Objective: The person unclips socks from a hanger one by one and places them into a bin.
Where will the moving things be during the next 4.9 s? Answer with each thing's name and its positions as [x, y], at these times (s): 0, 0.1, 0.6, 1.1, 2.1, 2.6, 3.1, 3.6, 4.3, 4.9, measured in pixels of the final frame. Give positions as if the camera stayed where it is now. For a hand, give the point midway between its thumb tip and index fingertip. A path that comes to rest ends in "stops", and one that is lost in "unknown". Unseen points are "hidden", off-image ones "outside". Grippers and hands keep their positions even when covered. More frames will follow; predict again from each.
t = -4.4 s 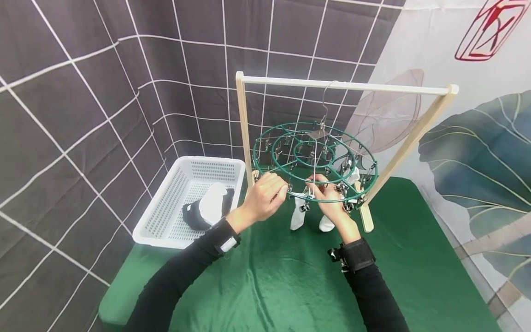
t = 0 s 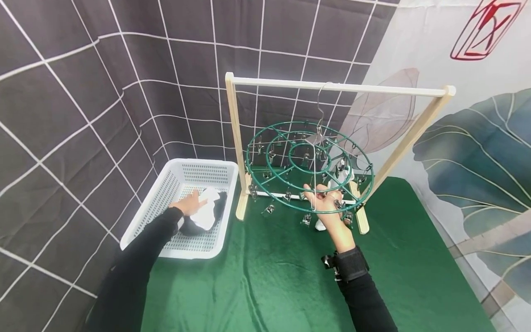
white sock: [205, 200] [205, 200] [197, 208] stops
white sock: [321, 223] [321, 223] [321, 223] [321, 223] [321, 223] [313, 236] [305, 241] [294, 232] [284, 232] [281, 229]
left hand: [204, 195] [204, 195] [217, 177] [301, 206] [271, 189] [256, 168] [252, 159] [290, 224] [284, 232] [272, 227]
right hand: [318, 194] [317, 193] [316, 195] [315, 193] [334, 191] [319, 203] [314, 210] [311, 207] [318, 209] [318, 208]

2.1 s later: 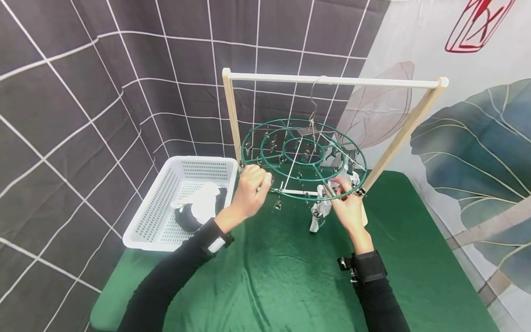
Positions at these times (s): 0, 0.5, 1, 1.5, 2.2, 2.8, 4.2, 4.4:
white sock: [319, 209] [311, 226] [303, 232] [292, 224] [283, 224] [280, 222] [204, 199] [205, 199]
left hand: [270, 182] [254, 163] [250, 154] [290, 217] [283, 225] [272, 221] [198, 203] [198, 202]
right hand: [332, 184] [317, 196] [312, 203] [310, 200] [316, 202] [317, 200] [311, 199] [312, 199]

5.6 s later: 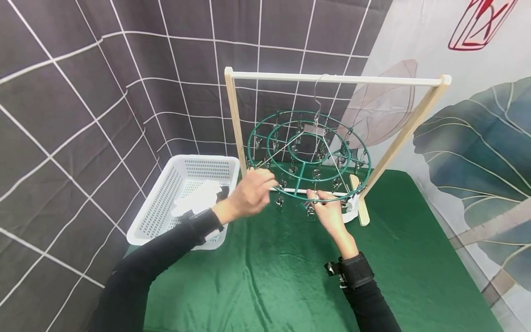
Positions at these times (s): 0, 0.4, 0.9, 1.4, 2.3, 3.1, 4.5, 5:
white sock: [350, 210] [350, 210] [350, 210] [336, 230] [302, 240] [292, 240] [219, 196] [208, 197]
left hand: [275, 187] [297, 197] [282, 188] [271, 180] [252, 176] [299, 223] [230, 176] [210, 178]
right hand: [314, 198] [315, 201] [358, 208] [345, 208] [333, 222] [326, 217] [333, 220] [335, 220]

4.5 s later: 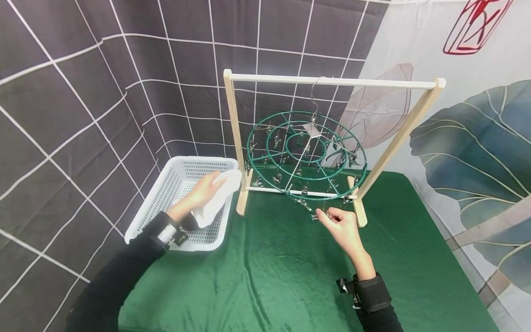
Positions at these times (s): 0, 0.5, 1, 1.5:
white sock: [217, 196] [206, 198] stops
left hand: [228, 177] [209, 179] [209, 184] [208, 186]

